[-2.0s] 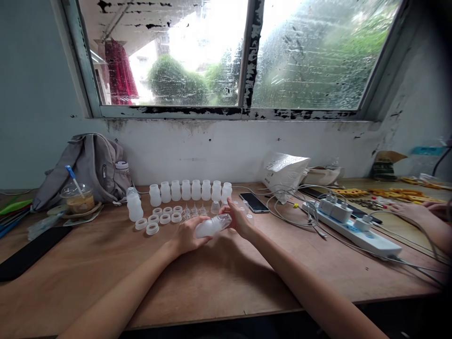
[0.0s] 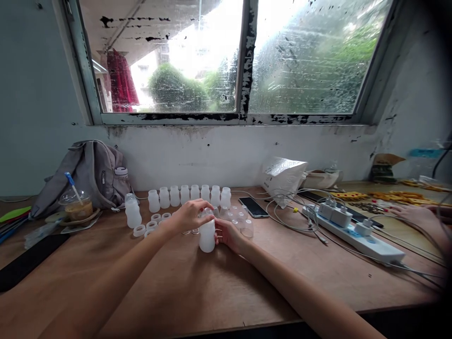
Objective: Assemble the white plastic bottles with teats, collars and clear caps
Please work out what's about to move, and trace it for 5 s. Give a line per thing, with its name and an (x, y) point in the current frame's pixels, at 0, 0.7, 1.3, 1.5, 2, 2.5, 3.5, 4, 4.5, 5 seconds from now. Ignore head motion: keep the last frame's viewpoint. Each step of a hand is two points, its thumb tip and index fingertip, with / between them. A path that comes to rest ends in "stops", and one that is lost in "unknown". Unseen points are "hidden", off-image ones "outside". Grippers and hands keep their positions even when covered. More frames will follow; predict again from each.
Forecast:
white plastic bottle with teat, collar and cap: (207, 233) (146, 200) (144, 203) stops
white collar ring: (175, 223) (175, 223) (175, 223) (175, 223) (174, 226) (189, 239) (193, 244) (199, 237) (199, 240) (211, 230)
clear silicone teat: hidden (196, 228) (196, 228) (196, 228) (194, 231) (194, 248) (191, 248) (197, 239) (197, 243) (201, 236)
left hand: (213, 216)/(215, 207) (150, 187)/(148, 184) (149, 189)/(143, 184) (158, 191)/(155, 186) (176, 230)/(175, 227) (189, 247)/(191, 237) (191, 235)/(194, 238) (193, 247)/(200, 234) (188, 255)/(200, 239) (158, 194)/(155, 191)
right hand: (216, 219)/(211, 224) (212, 223)/(209, 227) (210, 226)/(207, 230) (210, 225)/(208, 230) (197, 242)/(191, 233) (197, 255)/(191, 255) (197, 244)/(196, 241) (202, 236)/(204, 235) (202, 240)/(201, 236) (213, 232)/(205, 229)

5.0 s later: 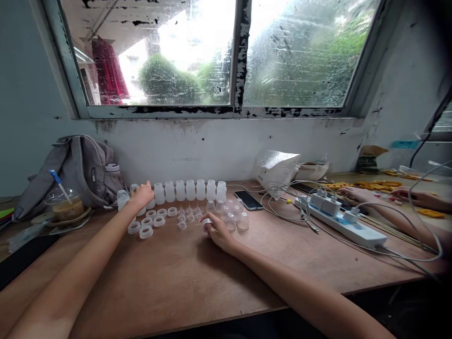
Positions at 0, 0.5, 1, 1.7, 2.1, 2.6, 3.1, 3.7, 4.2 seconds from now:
white plastic bottle: (150, 199) (154, 191) (176, 232) (181, 230) (180, 234) (181, 234) (182, 236) stops
white collar ring: (207, 224) (207, 225) (201, 218) (194, 224) (195, 229) (195, 230) (196, 233) stops
clear silicone teat: (198, 230) (201, 224) (204, 218) (200, 223) (201, 227) hidden hidden hidden hidden
left hand: (152, 191)/(149, 188) (158, 187)/(156, 186) (179, 227)/(178, 213) (179, 237)/(184, 220) (179, 239)/(185, 222) (180, 240)/(186, 223) (180, 241)/(187, 224) (178, 239)/(187, 224) (180, 242)/(187, 225)
right hand: (210, 226)/(202, 223) (208, 223)/(202, 223) (208, 216)/(202, 212) (202, 222)/(201, 216) (204, 217)/(211, 233) (197, 234)/(199, 229) (200, 231)/(207, 239) (201, 225)/(208, 239) (196, 243)/(194, 230)

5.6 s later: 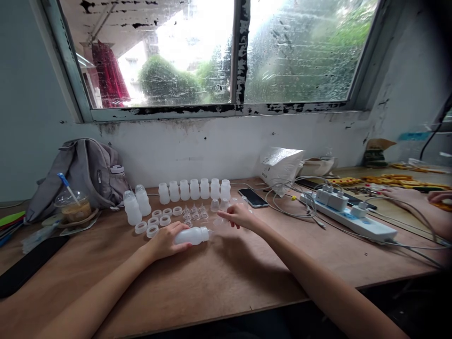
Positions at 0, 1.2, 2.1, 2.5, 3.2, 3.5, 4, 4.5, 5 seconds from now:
white plastic bottle: (189, 236) (187, 235) (187, 237) (186, 237) (196, 228) (195, 232) (194, 235) (176, 197) (155, 193)
white collar ring: (204, 234) (203, 232) (203, 234) (203, 235) (206, 218) (196, 217) (193, 217) (172, 182) hidden
clear silicone teat: (211, 234) (210, 232) (210, 233) (210, 234) (209, 214) (196, 212) (191, 212) hidden hidden
clear plastic cap: (221, 221) (211, 231) (212, 234) (212, 235) (209, 214) (196, 211) (191, 211) (170, 177) (153, 178)
left hand: (190, 244)/(191, 230) (189, 239)/(189, 231) (189, 239)/(189, 232) (188, 241)/(190, 232) (191, 235)/(195, 225) (197, 244)/(198, 226) (188, 217)/(185, 198) (175, 178)/(172, 174) (157, 178)/(153, 176)
right hand: (217, 212)/(230, 224) (210, 233)/(218, 232) (211, 244)/(213, 229) (211, 245)/(212, 233) (209, 228)/(207, 208) (206, 227)/(202, 216) (204, 228)/(202, 227) (204, 228)/(204, 228) (204, 230)/(204, 230)

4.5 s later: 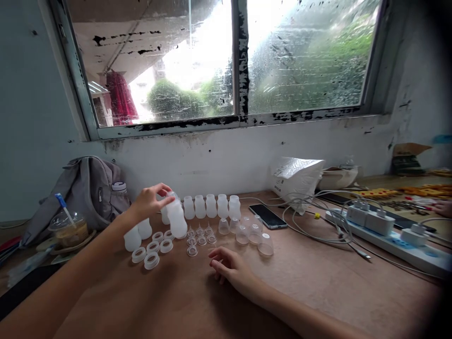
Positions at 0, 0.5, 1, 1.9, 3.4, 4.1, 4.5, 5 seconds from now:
white plastic bottle: (177, 220) (156, 213) (155, 217) stops
white collar ring: (172, 202) hidden hidden (151, 207) stops
white collar ring: (151, 261) (151, 261) (151, 261) hidden (190, 260) (201, 254) (208, 241) (205, 242)
clear silicone teat: (192, 250) (192, 250) (192, 250) (191, 249) (192, 261) (201, 258) hidden hidden
clear plastic cap: (170, 197) (153, 196) (152, 201) stops
left hand: (175, 198)/(173, 193) (158, 196)/(154, 194) (156, 201)/(152, 199) (165, 254)/(166, 253) (190, 251)/(192, 255) (196, 263)/(200, 254) (183, 224)/(183, 212) (170, 207)/(169, 207)
right hand: (211, 261)/(210, 260) (211, 263)/(211, 262) (210, 263)/(211, 263) (193, 252)/(195, 246) (202, 264)/(193, 255) (206, 252)/(205, 248) (210, 247)/(203, 239) (204, 244)/(200, 234)

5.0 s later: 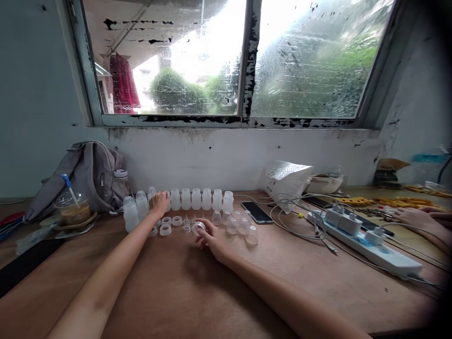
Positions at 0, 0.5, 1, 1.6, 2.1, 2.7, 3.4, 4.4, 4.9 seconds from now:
white plastic bottle: (165, 201) (176, 233) (180, 234) (180, 236) (181, 240) (182, 241) (190, 249) (184, 237) (185, 236)
white collar ring: (200, 228) (196, 224) (191, 228) (190, 232) (192, 238) (192, 239) (199, 245) (193, 232) (195, 230)
clear plastic cap: (217, 218) (217, 218) (217, 218) (217, 218) (217, 218) (217, 218) (217, 218) (213, 216) (203, 225)
left hand: (170, 196)/(168, 196) (180, 225)/(184, 222) (186, 239)/(184, 224) (187, 244)/(187, 226) (186, 250)/(188, 230) (187, 250)/(188, 232) (195, 260)/(197, 238) (190, 241)/(189, 231) (191, 242)/(190, 231)
right hand: (199, 229)/(195, 221) (201, 226)/(199, 219) (199, 230)/(195, 223) (200, 228)/(200, 227) (199, 229)/(206, 240) (193, 246)/(192, 233) (196, 233)/(202, 244) (217, 208)/(224, 218) (206, 216)/(212, 224)

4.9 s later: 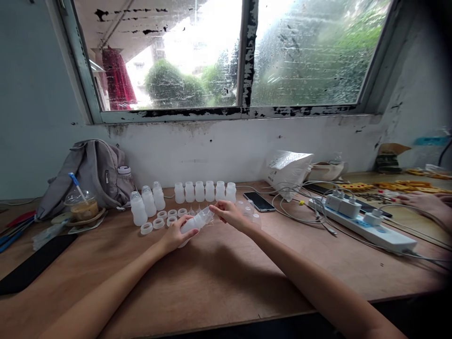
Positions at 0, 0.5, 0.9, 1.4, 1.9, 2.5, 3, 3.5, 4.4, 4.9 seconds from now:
white plastic bottle: (192, 225) (192, 226) (191, 224) (194, 222) (194, 223) (185, 204) (169, 193) stops
white collar ring: (202, 218) (201, 220) (200, 218) (195, 210) (192, 210) (182, 191) hidden hidden (169, 185) (169, 185)
white collar ring: (172, 220) (172, 220) (172, 220) (172, 220) (172, 220) (172, 220) (172, 220) (172, 220) (182, 215) (197, 229)
clear plastic cap: (208, 215) (207, 216) (205, 214) (196, 203) (192, 204) (181, 186) hidden hidden (168, 182) (168, 182)
left hand: (198, 230)/(196, 221) (198, 229)/(196, 221) (197, 228)/(193, 221) (198, 226)/(193, 214) (198, 225)/(190, 210) (186, 193)/(183, 183) (171, 184)/(168, 178) (172, 185)/(170, 178) (181, 219)/(183, 218) (199, 232)/(201, 224)
right hand: (211, 206)/(217, 213) (208, 210)/(213, 216) (204, 209)/(211, 214) (193, 203)/(201, 204) (189, 205)/(197, 201) (195, 193)/(197, 196) (204, 216)/(206, 220) (212, 210)/(211, 214) (204, 224)/(201, 219) (210, 225)/(203, 220)

